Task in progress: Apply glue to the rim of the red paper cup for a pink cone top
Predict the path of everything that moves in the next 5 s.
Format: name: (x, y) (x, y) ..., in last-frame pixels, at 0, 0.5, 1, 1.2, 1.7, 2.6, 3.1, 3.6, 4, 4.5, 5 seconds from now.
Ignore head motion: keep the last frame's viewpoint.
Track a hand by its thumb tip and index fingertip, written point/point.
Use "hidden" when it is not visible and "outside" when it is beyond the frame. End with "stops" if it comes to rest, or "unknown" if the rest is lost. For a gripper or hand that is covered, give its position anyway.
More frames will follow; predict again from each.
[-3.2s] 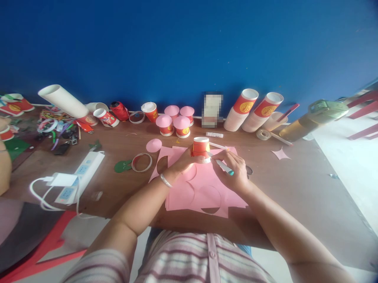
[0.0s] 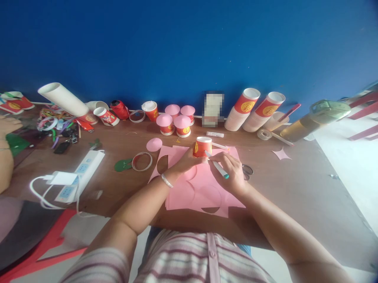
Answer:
white glue pen with teal end: (219, 167) (221, 168) (223, 163) (222, 164) (220, 167) (224, 167) (224, 160) (224, 165) stops
right hand: (213, 162)/(210, 162) (214, 162)/(211, 162) (217, 157)/(214, 157) (216, 158)/(214, 159) (214, 162)/(211, 163) (217, 161)/(214, 162) (219, 158)/(213, 153) (216, 160)/(210, 154) (215, 161)/(211, 159) stops

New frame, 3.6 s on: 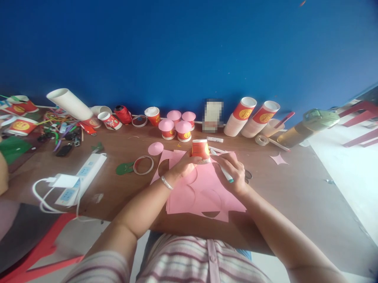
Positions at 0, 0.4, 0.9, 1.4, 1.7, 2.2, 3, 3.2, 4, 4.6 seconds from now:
white glue pen with teal end: (224, 169) (221, 171) (220, 172) (222, 170) (221, 148) (218, 126) (219, 125) (225, 142) (230, 168) (222, 170)
left hand: (206, 159)/(205, 156) (206, 161)/(208, 157) (207, 162)/(206, 157) (207, 161)/(207, 155) (205, 157)/(206, 152) (204, 157)/(204, 152) (205, 158)/(205, 153) (207, 158)/(208, 149) (207, 160)/(209, 155) (213, 162)/(209, 154)
right hand: (216, 164)/(211, 158) (215, 165)/(211, 163) (215, 165)/(210, 164) (216, 165)/(210, 162) (220, 153)/(212, 145) (221, 133)/(215, 130) (222, 134)/(215, 128) (223, 146)/(216, 137) (223, 164)/(220, 160) (218, 166)/(214, 162)

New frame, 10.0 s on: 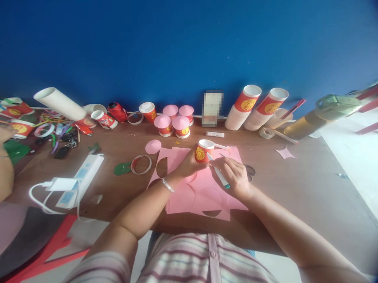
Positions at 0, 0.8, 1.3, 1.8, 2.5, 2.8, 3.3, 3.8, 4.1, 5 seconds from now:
white glue pen with teal end: (219, 171) (222, 173) (226, 170) (223, 171) (224, 171) (225, 171) (221, 173) stops
left hand: (214, 163)/(207, 152) (210, 159)/(208, 154) (207, 161)/(209, 156) (207, 161)/(209, 156) (207, 162)/(208, 157) (206, 162)/(209, 156) (207, 163)/(207, 159) (206, 161)/(207, 156) (206, 161)/(208, 157) (209, 165)/(206, 160)

